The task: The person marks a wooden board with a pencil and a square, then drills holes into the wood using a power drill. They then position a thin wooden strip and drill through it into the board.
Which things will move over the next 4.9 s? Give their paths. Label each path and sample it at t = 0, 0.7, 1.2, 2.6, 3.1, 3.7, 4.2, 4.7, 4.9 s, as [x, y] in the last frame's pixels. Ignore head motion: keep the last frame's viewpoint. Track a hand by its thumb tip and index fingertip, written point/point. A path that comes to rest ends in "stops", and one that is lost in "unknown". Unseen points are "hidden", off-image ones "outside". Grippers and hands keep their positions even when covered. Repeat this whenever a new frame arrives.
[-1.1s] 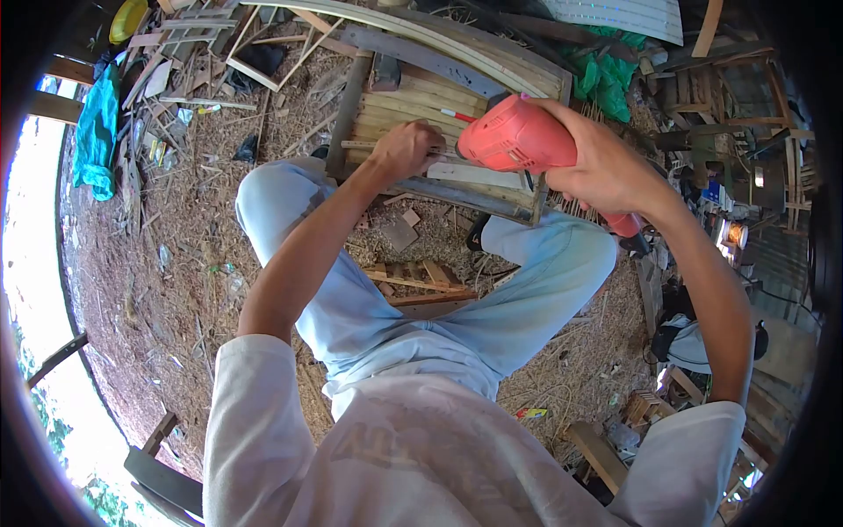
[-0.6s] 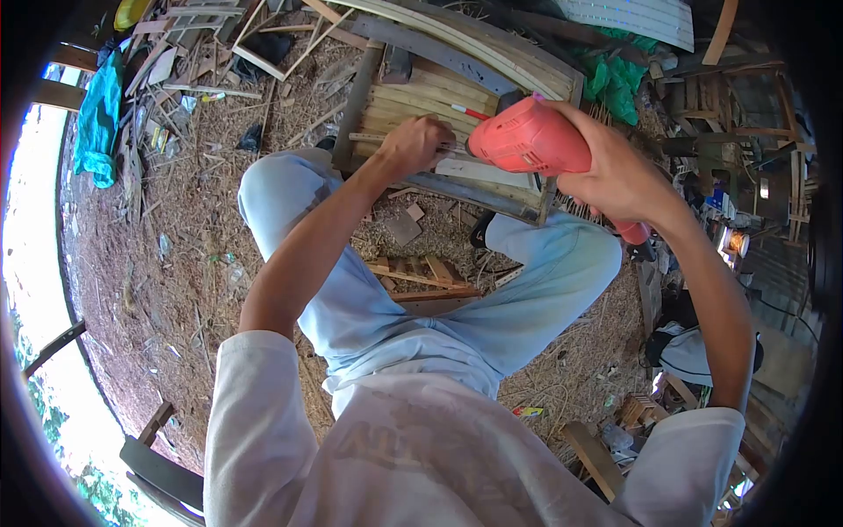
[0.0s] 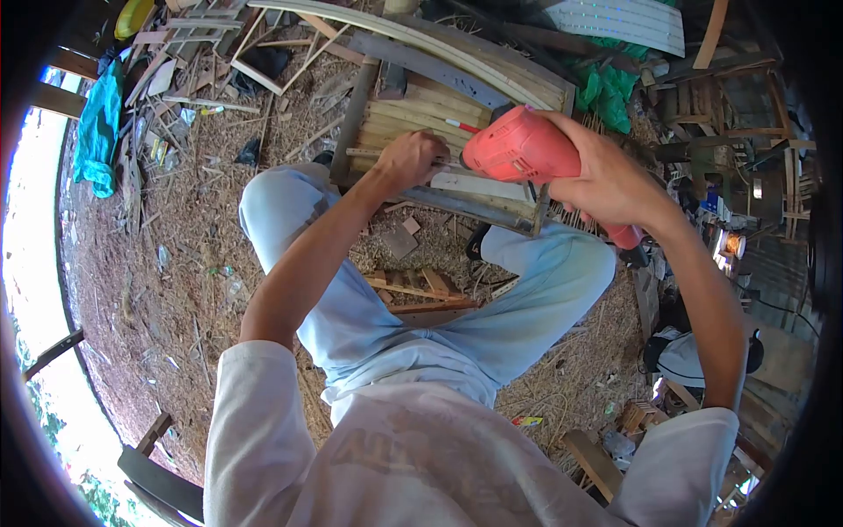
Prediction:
red power drill: [522, 146] [560, 158] [554, 156] [547, 152] [538, 153] [542, 152] [536, 152] stops
right hand: [560, 184]/[534, 125] [585, 198]/[573, 135] [581, 196]/[570, 132] [584, 199]/[560, 123] [575, 190]/[548, 124] [579, 199]/[554, 127] [570, 187]/[546, 125] [568, 188]/[544, 125] [571, 183]/[546, 118]

